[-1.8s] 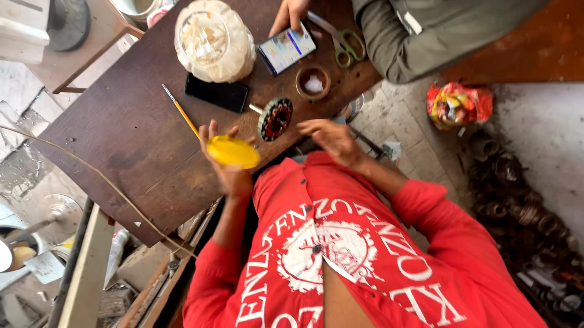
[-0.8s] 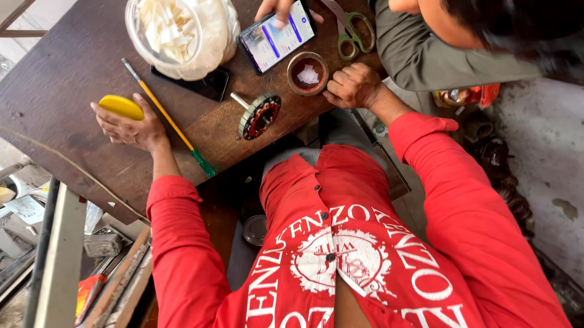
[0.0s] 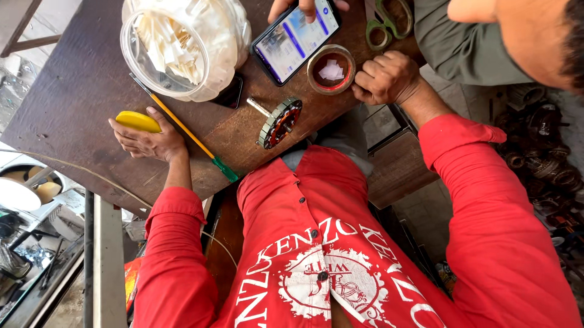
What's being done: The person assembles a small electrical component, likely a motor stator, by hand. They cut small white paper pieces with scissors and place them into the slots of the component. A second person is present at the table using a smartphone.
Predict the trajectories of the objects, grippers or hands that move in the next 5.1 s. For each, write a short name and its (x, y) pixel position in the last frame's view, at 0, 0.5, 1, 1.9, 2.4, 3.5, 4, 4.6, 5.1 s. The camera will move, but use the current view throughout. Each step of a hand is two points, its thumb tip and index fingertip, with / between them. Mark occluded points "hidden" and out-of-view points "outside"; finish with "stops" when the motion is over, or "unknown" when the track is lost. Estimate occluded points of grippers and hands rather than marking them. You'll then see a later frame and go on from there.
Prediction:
left hand: (151, 108)/(109, 122) (153, 108)/(111, 123) (154, 111)/(112, 125) (155, 110)/(114, 124) (156, 110)/(114, 124) (156, 110)/(114, 123) (158, 111)/(118, 125) stops

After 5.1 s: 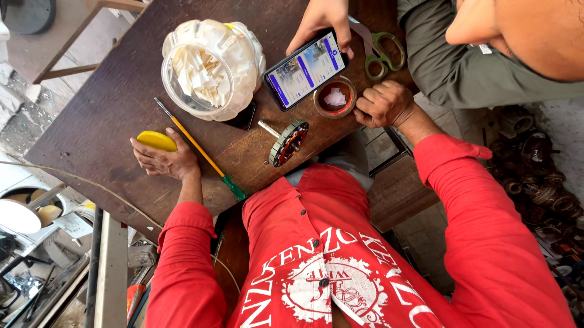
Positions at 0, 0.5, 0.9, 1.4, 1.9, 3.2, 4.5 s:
yellow plastic lid: (157, 141) (158, 139) (159, 134) (154, 139) (237, 144) (241, 136) (241, 136)
left hand: (169, 129)/(131, 141) (169, 126)/(130, 138) (170, 126)/(130, 138) (170, 133)/(131, 148) (224, 153)/(230, 147) (294, 139)/(268, 138) (296, 139)/(271, 137)
right hand: (356, 106)/(370, 105) (359, 103)/(373, 104) (354, 110)/(365, 107) (353, 103)/(362, 99) (351, 92)/(362, 94) (338, 104)/(343, 100) (337, 110)/(345, 89)

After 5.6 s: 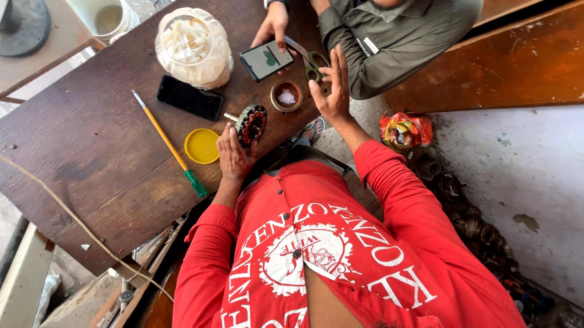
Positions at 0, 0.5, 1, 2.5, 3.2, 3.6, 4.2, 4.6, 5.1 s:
green-handled scissors: (309, 60) (309, 60) (309, 60) (309, 60) (309, 60) (309, 60) (309, 60) (309, 60) (298, 78)
small white paper piece: hidden hidden hidden hidden hidden hidden hidden (265, 133) (252, 136)
left hand: (254, 141)/(232, 128) (255, 138)/(233, 124) (252, 143)/(229, 129) (250, 145)/(227, 131) (251, 142)/(227, 129) (250, 147)/(224, 131) (247, 148)/(229, 134) (263, 134)/(263, 127) (248, 139)/(249, 130)
right hand: (313, 83)/(336, 50) (311, 84)/(332, 52) (237, 72)/(227, 61) (209, 54)/(199, 53) (278, 103)/(276, 89) (287, 95)/(284, 90) (284, 96)/(284, 90) (283, 113)/(279, 102) (298, 81)/(305, 59)

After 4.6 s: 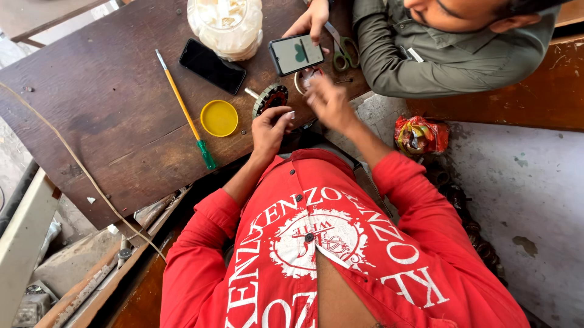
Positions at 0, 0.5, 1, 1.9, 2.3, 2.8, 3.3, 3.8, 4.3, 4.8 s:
green-handled scissors: (341, 47) (331, 62) (309, 131) (307, 129) (347, 81) stops
small white paper piece: (291, 115) (279, 115) (295, 95) (297, 104) (285, 126) (283, 131) (287, 135) (271, 99) hidden hidden
left hand: (289, 114)/(290, 108) (275, 117)/(276, 108) (290, 98)/(292, 89) (292, 107)/(293, 100) (284, 127)/(287, 117) (282, 134)/(279, 130) (287, 138)/(287, 133) (254, 97)/(255, 86) (259, 98)/(264, 88) (261, 99)/(267, 87)
right hand: (313, 97)/(312, 84) (332, 66)/(342, 44) (294, 158)/(301, 110) (295, 152)/(302, 109) (342, 97)/(355, 74) (293, 133)/(285, 131) (295, 135)/(292, 132) (273, 102)/(274, 99) (272, 94)/(274, 93) (275, 100)/(275, 94)

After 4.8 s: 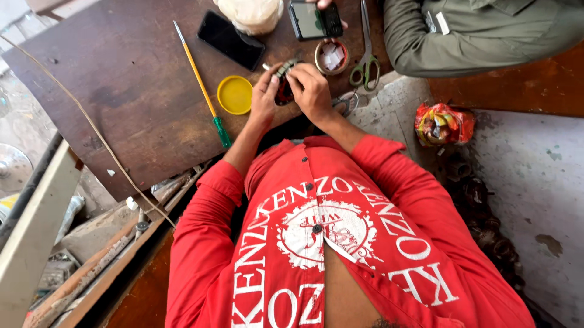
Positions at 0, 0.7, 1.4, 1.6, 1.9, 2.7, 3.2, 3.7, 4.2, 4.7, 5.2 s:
round motor stator with shaft: (285, 82) (297, 89) (299, 87) (295, 78) (292, 70) (305, 61) stops
green-handled scissors: (368, 57) (368, 57) (368, 57) (368, 57) (368, 57) (363, 57) (348, 82) (322, 102) (325, 102) (336, 109) (368, 55)
small white paper piece: hidden hidden hidden hidden hidden (286, 66) (288, 69) (308, 72) (312, 79) (321, 91) (302, 110)
left hand: (276, 76)/(282, 64) (296, 104)/(290, 76) (294, 104)/(295, 85) (290, 92)/(294, 76) (280, 67)/(283, 57) (283, 67)/(285, 59) (284, 71)/(286, 62) (303, 74)/(305, 67) (308, 79)/(310, 74) (317, 90)/(318, 85) (300, 113)/(300, 108)
right hand: (289, 76)/(290, 70) (305, 96)/(302, 77) (303, 96)/(302, 80) (308, 77)/(315, 57) (324, 55)/(328, 43) (353, 77)/(368, 59) (338, 103)/(348, 73) (308, 130)/(320, 76) (310, 136)/(326, 81) (324, 120)/(344, 77) (342, 81)/(345, 69)

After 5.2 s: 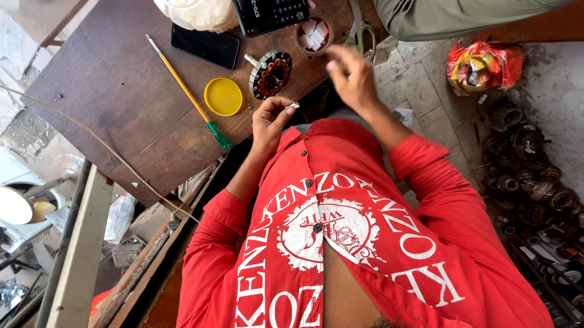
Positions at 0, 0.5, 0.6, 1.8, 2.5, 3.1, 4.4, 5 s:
round motor stator with shaft: (270, 75) (270, 75) (270, 75) (270, 75) (259, 83) (258, 74) (265, 74) (265, 74)
small white paper piece: (293, 107) (291, 108) (290, 107) (387, 34) (275, 69) hidden (291, 60) (303, 69)
left hand: (292, 110)/(291, 105) (289, 111)/(284, 109) (288, 112)/(284, 109) (263, 96)/(242, 79) (255, 65)/(261, 58) (253, 60)/(260, 50) (257, 60)/(265, 52) (257, 66)/(258, 57)
right hand: (332, 64)/(333, 49) (299, 106)/(291, 104) (299, 107)/(291, 105) (389, 33)/(387, 31) (278, 74)/(278, 70) (268, 59)/(270, 57) (295, 58)/(294, 49) (305, 72)/(304, 58)

